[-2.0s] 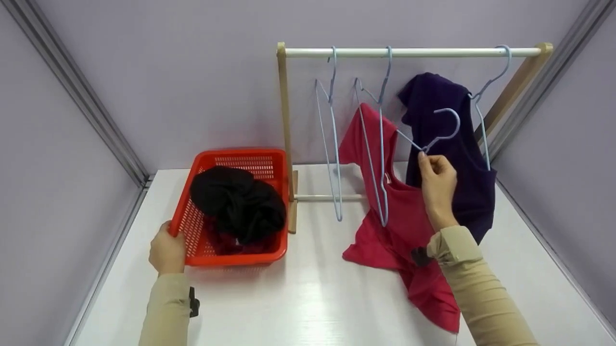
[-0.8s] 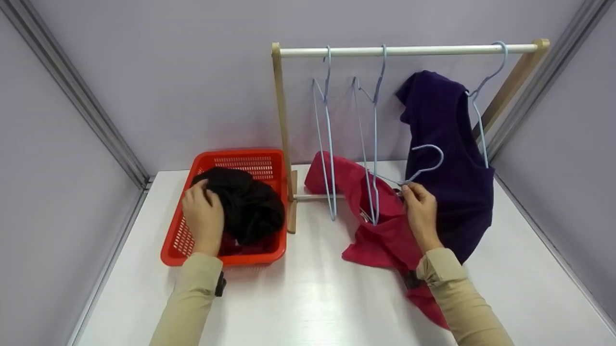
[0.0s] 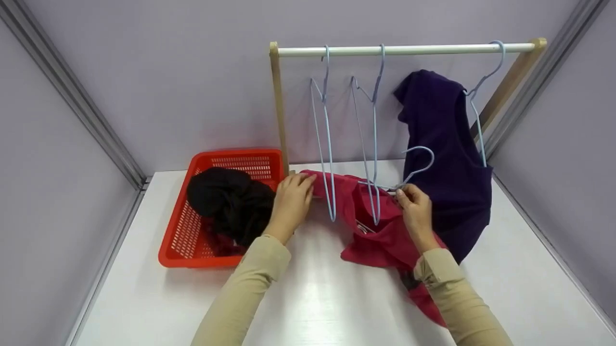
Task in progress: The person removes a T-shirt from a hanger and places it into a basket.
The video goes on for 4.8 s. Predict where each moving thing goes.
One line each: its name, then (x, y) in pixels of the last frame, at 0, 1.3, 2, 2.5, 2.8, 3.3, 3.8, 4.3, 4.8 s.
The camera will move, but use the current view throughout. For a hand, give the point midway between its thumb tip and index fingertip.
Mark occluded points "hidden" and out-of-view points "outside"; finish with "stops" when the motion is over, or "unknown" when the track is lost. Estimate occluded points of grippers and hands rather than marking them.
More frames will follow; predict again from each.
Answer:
pink T-shirt: (380, 226) (385, 228) (386, 228) (381, 233) (374, 242) (366, 252) (368, 253) (371, 254) (376, 255)
light blue hanger: (393, 190) (397, 189) (405, 182) (390, 176) (384, 176) (375, 173) (371, 175) (382, 170) (382, 164)
left hand: (315, 180) (305, 172) (303, 181) (330, 192) (354, 196) (370, 210) (367, 206) (365, 210) (364, 212)
right hand: (396, 191) (401, 187) (414, 185) (396, 181) (388, 182) (380, 181) (368, 185) (376, 173) (378, 170)

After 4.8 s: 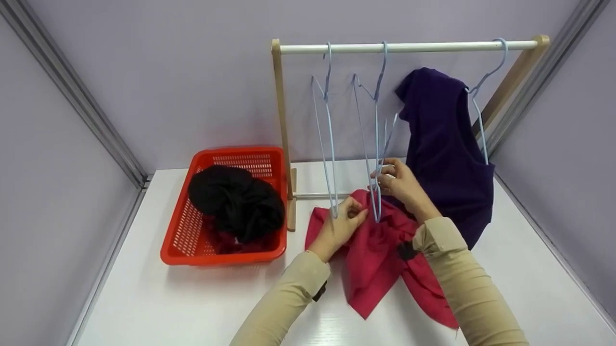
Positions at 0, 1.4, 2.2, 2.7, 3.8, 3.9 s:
light blue hanger: (383, 161) (409, 141) (413, 134) (416, 119) (407, 123) (407, 123)
left hand: (365, 210) (327, 218) (343, 224) (348, 239) (346, 243) (343, 237)
right hand: (379, 168) (405, 136) (409, 130) (413, 114) (402, 115) (402, 116)

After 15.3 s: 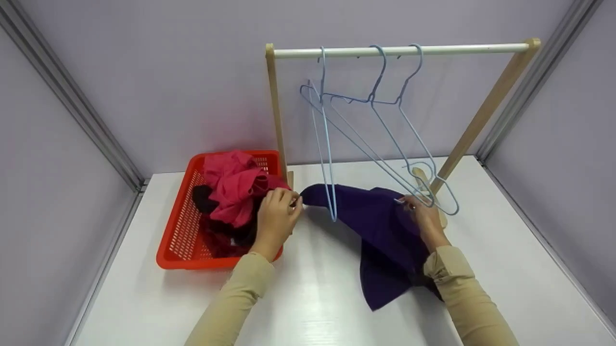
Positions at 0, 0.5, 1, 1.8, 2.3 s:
light blue hanger: (406, 200) (393, 202) (393, 204) (407, 206) (401, 208)
left hand: (299, 196) (324, 199) (324, 196) (299, 186) (320, 189)
right hand: (403, 196) (390, 202) (388, 203) (408, 204) (407, 205)

